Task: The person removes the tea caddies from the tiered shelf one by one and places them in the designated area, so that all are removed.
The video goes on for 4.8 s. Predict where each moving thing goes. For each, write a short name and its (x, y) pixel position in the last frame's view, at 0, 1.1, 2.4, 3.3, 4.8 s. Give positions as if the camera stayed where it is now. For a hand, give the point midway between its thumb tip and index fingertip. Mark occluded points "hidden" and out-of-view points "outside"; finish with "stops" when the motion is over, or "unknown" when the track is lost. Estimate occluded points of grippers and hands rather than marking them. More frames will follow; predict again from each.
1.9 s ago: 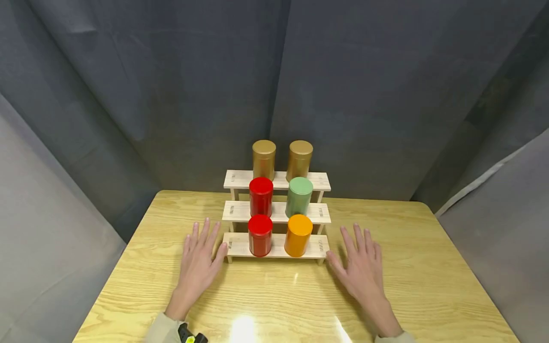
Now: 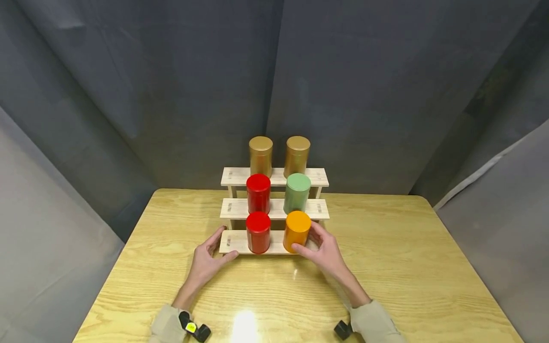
orange tea caddy: (297, 232) (298, 232) (322, 229) (342, 225) (347, 209)
right hand: (307, 231) (309, 230) (332, 229) (352, 224) (356, 208)

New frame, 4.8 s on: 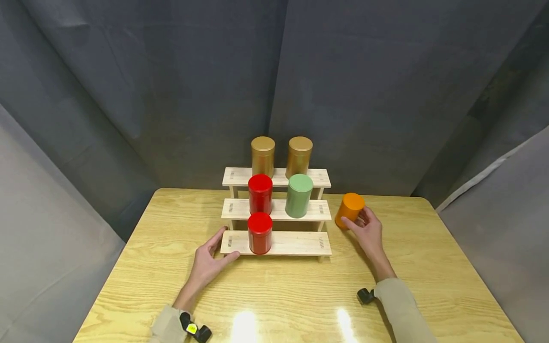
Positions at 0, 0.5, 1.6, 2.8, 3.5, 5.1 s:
right hand: (358, 209) (359, 209) (365, 212) (365, 227) (353, 233) (304, 236)

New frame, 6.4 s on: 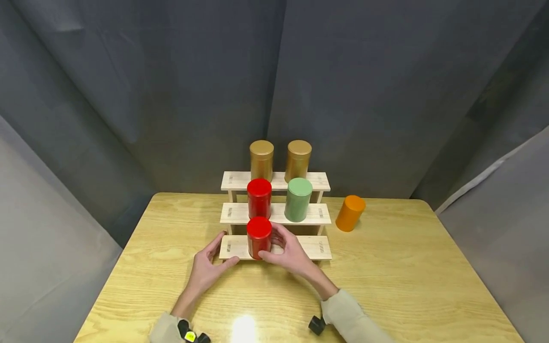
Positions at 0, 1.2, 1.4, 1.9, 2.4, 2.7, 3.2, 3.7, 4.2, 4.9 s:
red tea caddy: (259, 238) (258, 242) (258, 243) (268, 242) (282, 241) (290, 240) (302, 240) (319, 238) (338, 236) (367, 225)
right hand: (274, 236) (268, 238) (269, 239) (278, 239) (292, 238) (299, 238) (312, 237) (328, 234) (348, 231) (375, 222)

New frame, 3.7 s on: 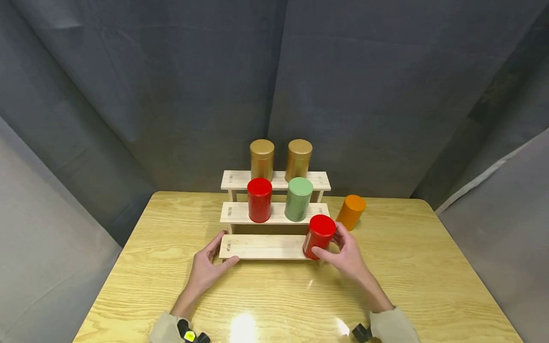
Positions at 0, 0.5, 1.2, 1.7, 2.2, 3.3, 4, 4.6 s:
red tea caddy: (319, 237) (339, 235) (368, 225) (377, 228) (378, 221) (377, 215) stops
right hand: (328, 233) (348, 231) (376, 221) (385, 222) (387, 217) (386, 217) (393, 211) (396, 205)

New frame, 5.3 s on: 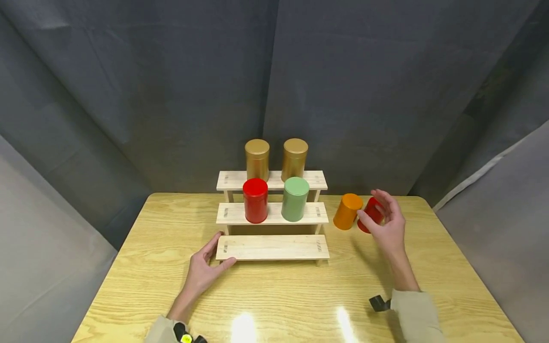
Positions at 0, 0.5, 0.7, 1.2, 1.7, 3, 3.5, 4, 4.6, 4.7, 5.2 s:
green tea caddy: (295, 199) (295, 199) (295, 199) (295, 199) (295, 199) (295, 201) (297, 202) (307, 201) (325, 203) (330, 203) (351, 203)
right hand: (377, 201) (351, 203) (341, 205) (322, 204) (313, 200) (306, 200) (308, 201) (317, 201) (336, 202) (340, 203) (360, 203)

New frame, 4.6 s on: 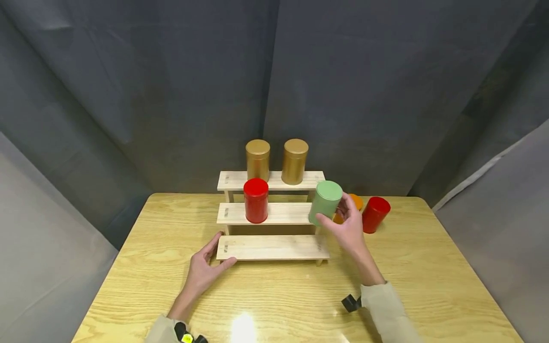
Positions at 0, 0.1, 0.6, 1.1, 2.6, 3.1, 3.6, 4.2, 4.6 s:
green tea caddy: (325, 203) (330, 203) (351, 203) (370, 203) (416, 205) (409, 214) (404, 221) stops
right hand: (335, 202) (340, 203) (360, 203) (378, 203) (423, 206) unknown

